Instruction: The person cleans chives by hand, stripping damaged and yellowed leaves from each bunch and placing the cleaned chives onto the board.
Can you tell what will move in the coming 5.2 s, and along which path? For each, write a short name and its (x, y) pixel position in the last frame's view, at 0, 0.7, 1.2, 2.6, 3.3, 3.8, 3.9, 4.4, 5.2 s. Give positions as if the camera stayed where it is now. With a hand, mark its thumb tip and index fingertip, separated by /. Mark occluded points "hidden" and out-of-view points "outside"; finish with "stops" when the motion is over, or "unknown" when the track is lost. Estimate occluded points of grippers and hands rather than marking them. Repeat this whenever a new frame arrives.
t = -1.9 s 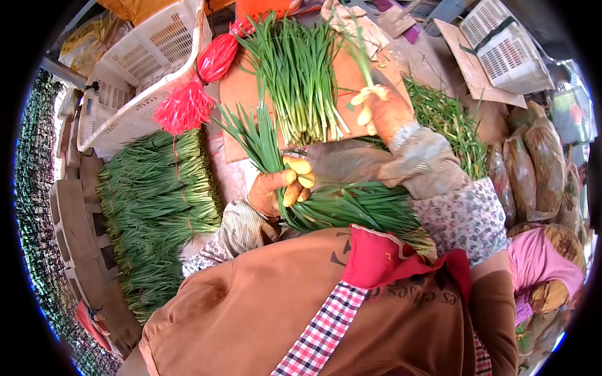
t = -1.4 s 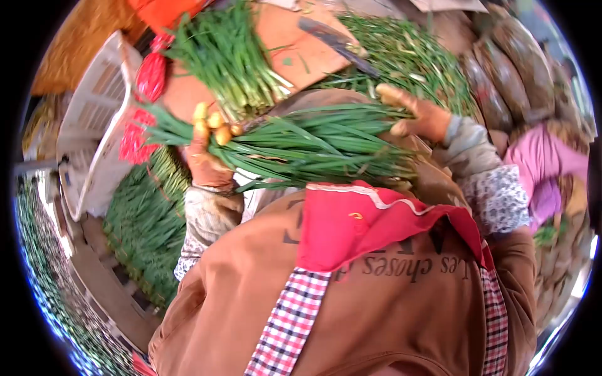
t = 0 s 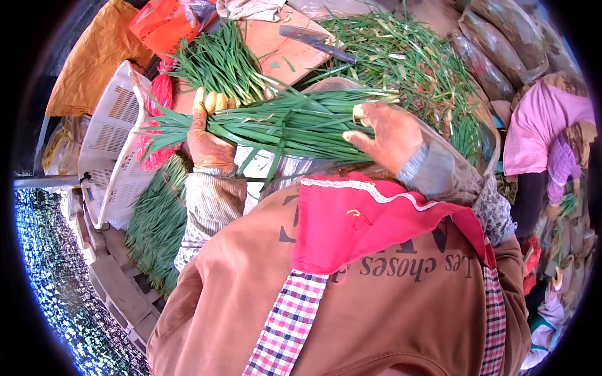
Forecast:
bunch of green chives: (282, 125) (286, 108) (285, 111) (312, 117) (309, 119) (309, 119) (309, 119) (312, 120) (316, 120)
left hand: (196, 104)/(202, 90) (196, 92)/(201, 76) (197, 98)/(200, 79) (201, 106)/(206, 89) (203, 105)/(208, 90) (201, 104)/(208, 89) (201, 105)/(207, 90) (203, 104)/(209, 87) (204, 111)/(212, 96)
right hand: (350, 139)/(361, 119) (419, 90)/(405, 91) (490, 57)/(486, 54) (406, 103)/(404, 102) (423, 76)/(431, 79) (432, 75)/(431, 82) (472, 65)/(470, 70) (378, 73)/(387, 75) (390, 114)/(377, 102)

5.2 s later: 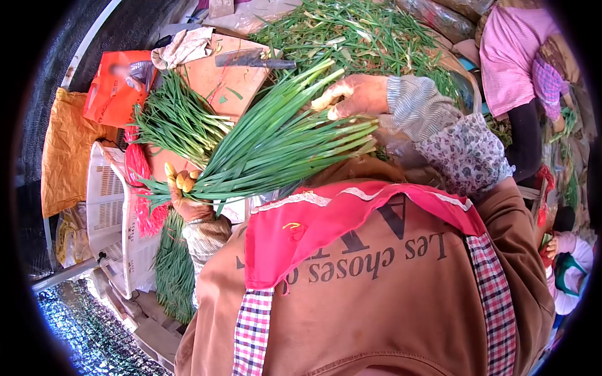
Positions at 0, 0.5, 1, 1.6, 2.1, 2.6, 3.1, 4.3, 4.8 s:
bunch of green chives: (265, 150) (268, 148) (265, 148) (266, 146) (262, 148) (265, 148) (266, 146) (262, 149) (261, 75)
right hand: (334, 117)/(319, 107) (363, 63)/(368, 65) (328, 119)/(326, 105) (376, 30)/(383, 16) (345, 78)/(339, 77) (340, 50)/(334, 37) (356, 28)/(363, 29) (429, 35)/(431, 29) (226, 93)/(187, 23)

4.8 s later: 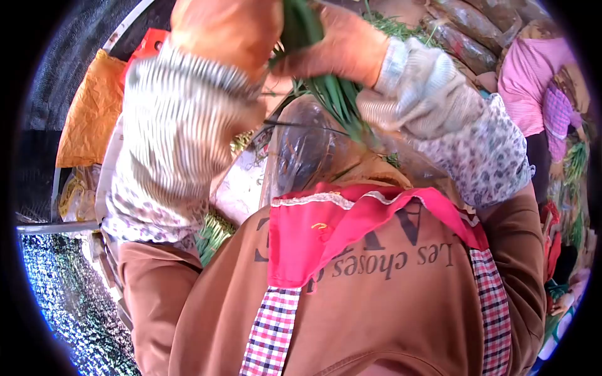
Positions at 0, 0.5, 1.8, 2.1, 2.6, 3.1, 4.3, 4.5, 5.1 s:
bunch of green chives: (315, 61) (329, 22) (271, 149) (259, 150) (247, 153) (268, 150) (284, 146) stops
left hand: outside outside (179, 150)/(187, 142) (173, 140)/(181, 130) (166, 141)/(174, 122) (177, 148)/(184, 135) (197, 153)/(204, 148) (198, 155)/(203, 151) (196, 157)/(203, 155)
right hand: (288, 68)/(264, 14) (343, 59)/(312, 47) (402, 77)/(403, 67) (311, 156)/(310, 150) (296, 153)/(310, 150) (406, 63)/(394, 65) (380, 95)/(384, 91) (409, 63)/(406, 48) (373, 60)/(366, 60)

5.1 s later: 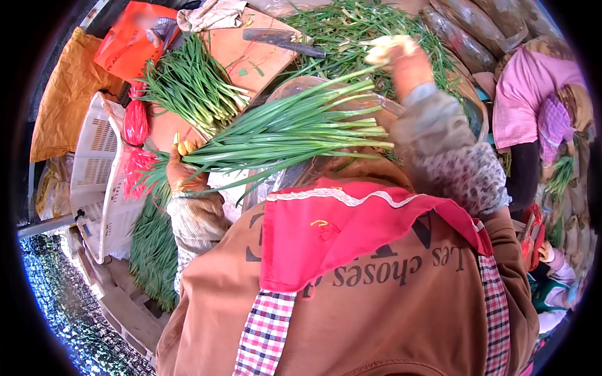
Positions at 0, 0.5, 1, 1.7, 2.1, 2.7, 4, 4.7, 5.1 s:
bunch of green chives: (273, 132) (272, 136) (272, 134) (469, 53) (430, 23) (422, 25) (306, 65) (333, 71) (331, 64)
right hand: (389, 47)/(379, 46) (340, 126)/(339, 118) (443, 55)/(443, 42) outside outside outside/(497, 4) (447, 37)/(461, 21) (387, 53)/(384, 61) (432, 66)/(419, 68)

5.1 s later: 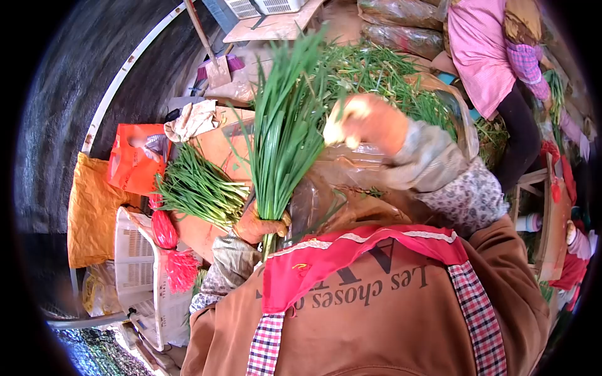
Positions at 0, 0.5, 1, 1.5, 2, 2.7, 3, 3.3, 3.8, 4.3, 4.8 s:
bunch of green chives: (282, 146) (284, 137) (283, 140) (280, 143) (277, 140) (284, 143) (274, 148) (289, 147) (303, 162) (302, 174) (304, 174)
left hand: (284, 229)/(288, 204) (283, 230)/(289, 198) (282, 230)/(289, 196) (281, 231)/(289, 196) (275, 229)/(273, 214) (279, 233)/(279, 215) (277, 224)/(273, 205) (274, 222)/(268, 196) (275, 225)/(264, 194) (270, 217)/(265, 190) (271, 214)/(269, 187)
right hand: (340, 113)/(335, 118) (310, 69)/(307, 64) (339, 91)/(338, 80) (317, 124)/(320, 118) (368, 79)/(363, 71) (341, 66)/(334, 69) (369, 65)/(371, 67) (385, 76)/(386, 67) (348, 111)/(349, 117) (305, 135)/(307, 129) (321, 161)/(314, 154)

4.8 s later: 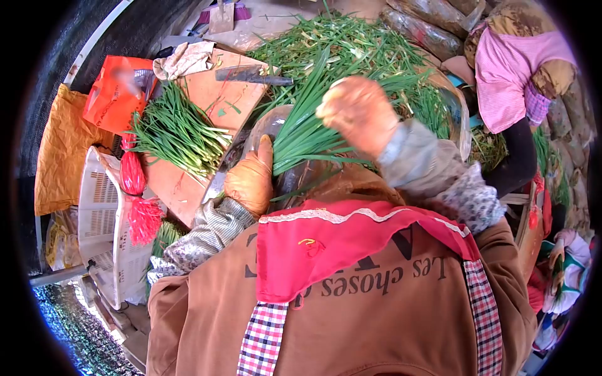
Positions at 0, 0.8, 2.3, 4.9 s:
bunch of green chives: (303, 130) (315, 125) (315, 110) hidden
left hand: (257, 166)/(261, 136) (254, 168)/(263, 138) (273, 173)/(254, 141) unknown
right hand: (332, 117)/(326, 107) (347, 86)/(368, 87) (360, 160)/(364, 160) (339, 68)/(332, 76)

